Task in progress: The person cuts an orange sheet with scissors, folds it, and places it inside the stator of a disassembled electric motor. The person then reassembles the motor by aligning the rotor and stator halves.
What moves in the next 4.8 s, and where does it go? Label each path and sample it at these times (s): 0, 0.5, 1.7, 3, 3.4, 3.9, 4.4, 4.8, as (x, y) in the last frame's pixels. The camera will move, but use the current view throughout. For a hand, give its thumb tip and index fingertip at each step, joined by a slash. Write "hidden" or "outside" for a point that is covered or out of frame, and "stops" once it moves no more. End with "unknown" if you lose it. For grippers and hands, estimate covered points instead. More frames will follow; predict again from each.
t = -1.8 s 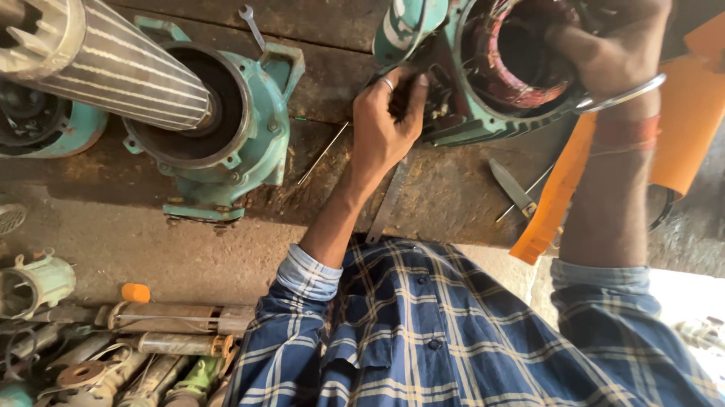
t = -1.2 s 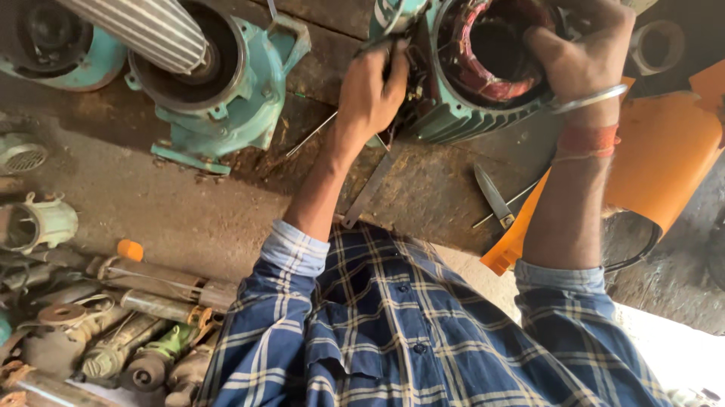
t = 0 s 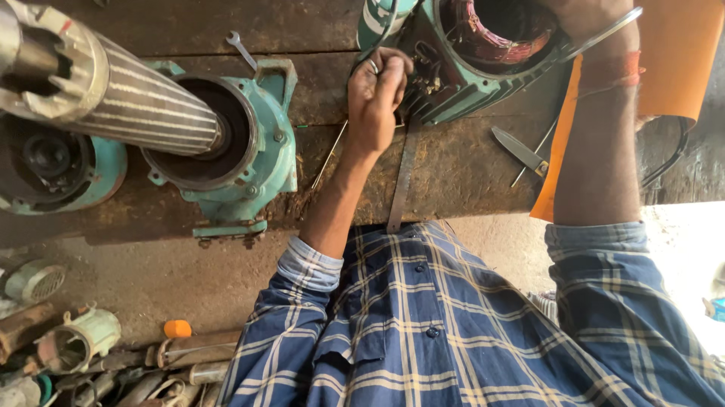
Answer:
teal motor stator housing with copper windings: (487, 45) (505, 30) (494, 32) (494, 19) (500, 6) outside outside outside
left hand: (397, 61)/(408, 69) (393, 60)/(411, 88) (399, 99)/(411, 84) (399, 77)/(409, 75) (393, 66)/(412, 62) (392, 66)/(405, 67) (416, 64)/(415, 63) (418, 58)/(420, 48)

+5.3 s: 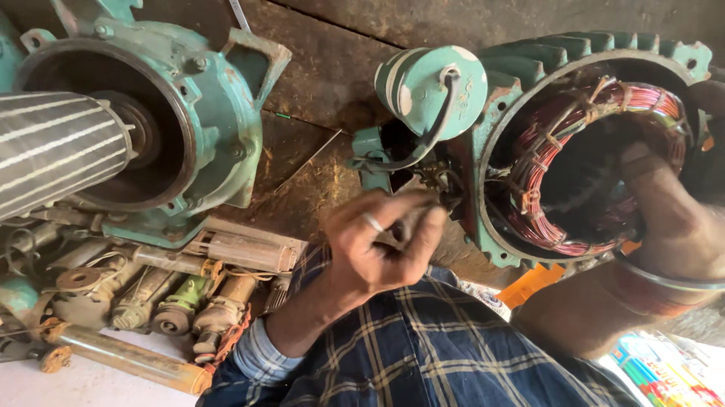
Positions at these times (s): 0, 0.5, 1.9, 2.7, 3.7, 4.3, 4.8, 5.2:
teal motor stator housing with copper windings: (583, 153) (572, 145) (560, 173) (534, 154) (528, 205) (531, 197) (529, 200) (537, 188)
left hand: (442, 208)/(428, 193) (447, 218)/(437, 206) (435, 253)/(423, 243) (402, 251)/(391, 221) (423, 238)/(415, 224) (416, 229)/(404, 221) (419, 229)/(404, 220) (424, 231)/(408, 218)
right hand: (629, 161)/(653, 127) (632, 162)/(680, 95) (595, 242)/(651, 194) (582, 219)/(650, 226) (581, 230)/(673, 178) (580, 232)/(660, 176) (557, 243)/(627, 188) (587, 226)/(620, 191)

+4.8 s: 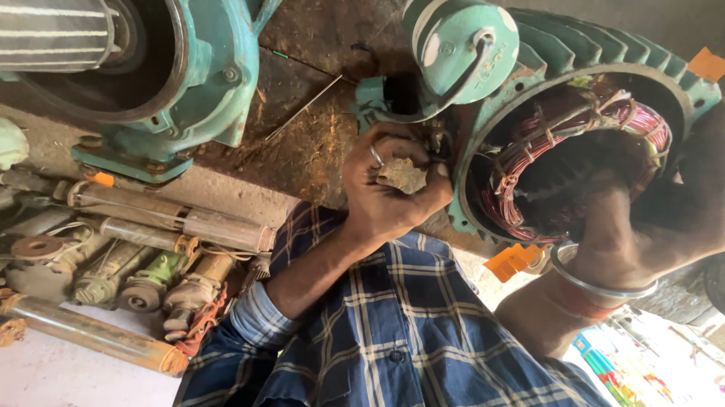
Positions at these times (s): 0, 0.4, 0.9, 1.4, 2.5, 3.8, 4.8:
teal motor stator housing with copper windings: (572, 130) (584, 123) (601, 121) (607, 128) (494, 221) (462, 190) (537, 202)
orange paper strip: (512, 261) (512, 261) (512, 261) (512, 261) (512, 261) (512, 261) (666, 314)
large orange paper sheet: outside outside outside outside outside (649, 232) (680, 256)
left hand: (438, 175)/(422, 163) (444, 176)/(428, 161) (437, 190)/(432, 158) (444, 182)/(444, 164) (375, 226)/(383, 211) (395, 253)/(379, 211) (471, 291)/(465, 252)
right hand: (604, 175)/(687, 110) (622, 170)/(661, 129) (634, 177)/outside (655, 177)/outside (478, 357)/(589, 348) outside/(711, 332) (609, 245)/(631, 246)

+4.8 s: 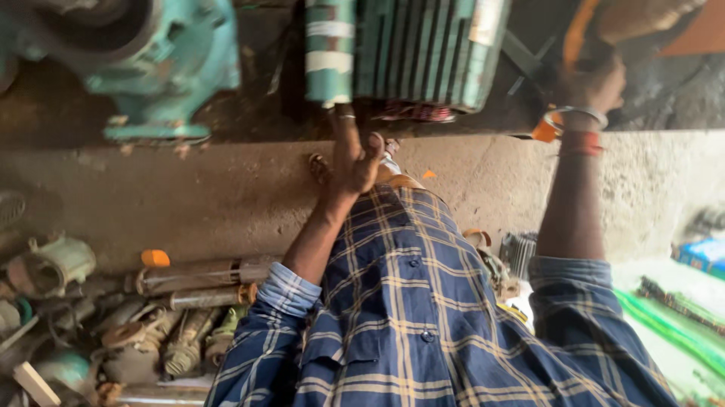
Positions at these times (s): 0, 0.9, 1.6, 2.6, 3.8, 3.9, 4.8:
orange paper strip: (575, 45) (361, 276) (367, 84) (350, 94) (408, 100) (406, 99) (405, 89)
left hand: (372, 141)/(340, 103) (281, 201)/(275, 134) (324, 117)/(296, 97) (320, 108)/(299, 94) (379, 111)/(362, 96) stops
right hand: (562, 59)/(586, 46) (377, 307)/(365, 274) (408, 107)/(425, 50) (345, 132)/(332, 101) (409, 123)/(442, 105) (419, 120)/(441, 107) (427, 113)/(427, 104)

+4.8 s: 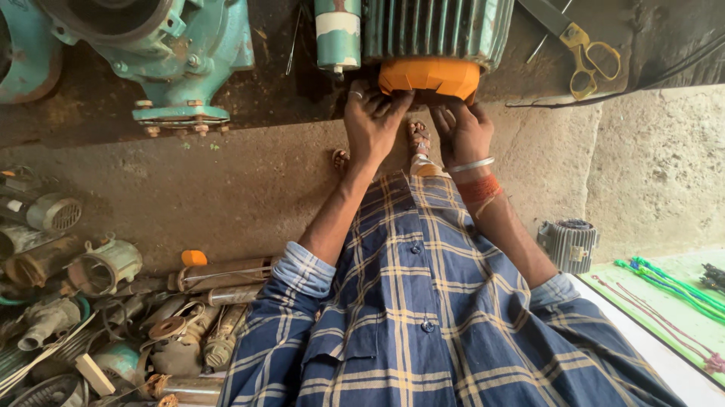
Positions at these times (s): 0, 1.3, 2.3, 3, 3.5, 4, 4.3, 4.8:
orange paper strip: (429, 77) (432, 89) (434, 75) (427, 82) (419, 89) (408, 75) (414, 69) outside
left hand: (407, 97)/(387, 83) (405, 107)/(373, 78) (392, 90)/(375, 79) (390, 102)/(374, 98) (394, 104)/(379, 90) (383, 94)/(367, 83) (403, 87)/(374, 78) (406, 46)/(375, 36)
right hand: (455, 99)/(454, 90) (455, 96)/(455, 79) (430, 102)/(429, 81) (439, 95)/(446, 80) (442, 89)/(437, 83) (429, 97)/(452, 79) (426, 85)/(421, 78) (430, 4)/(406, 0)

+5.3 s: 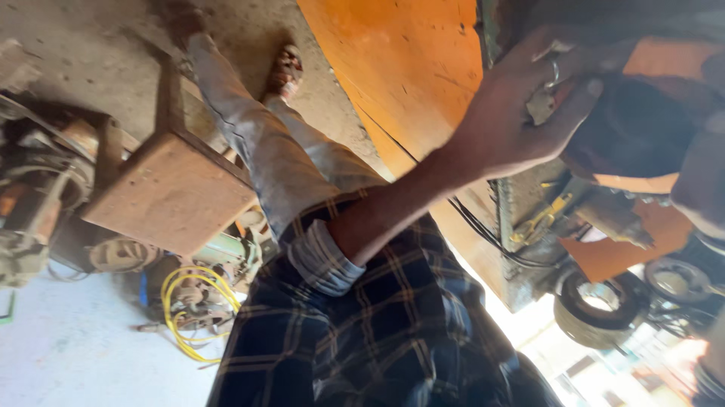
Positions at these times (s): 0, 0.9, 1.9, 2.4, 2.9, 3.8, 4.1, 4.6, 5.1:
orange paper strip: (668, 60) (656, 78) (646, 110) (640, 91) (630, 80) (601, 52) (588, 61) (587, 57) (587, 51)
left hand: (582, 98)/(597, 58) (579, 105)/(581, 61) (536, 113)/(566, 57) (575, 77)/(574, 47) (596, 89)/(565, 75) (560, 62)/(553, 51) (568, 89)/(574, 44) (549, 85)/(560, 51) (554, 78)/(558, 61)
right hand: (610, 161)/(617, 132) (625, 159)/(638, 127) (570, 186)/outside (548, 152)/(706, 180) (556, 151)/(634, 124) (586, 153)/(629, 94) (597, 150)/(630, 92) (596, 147)/(634, 91) (582, 159)/(631, 84)

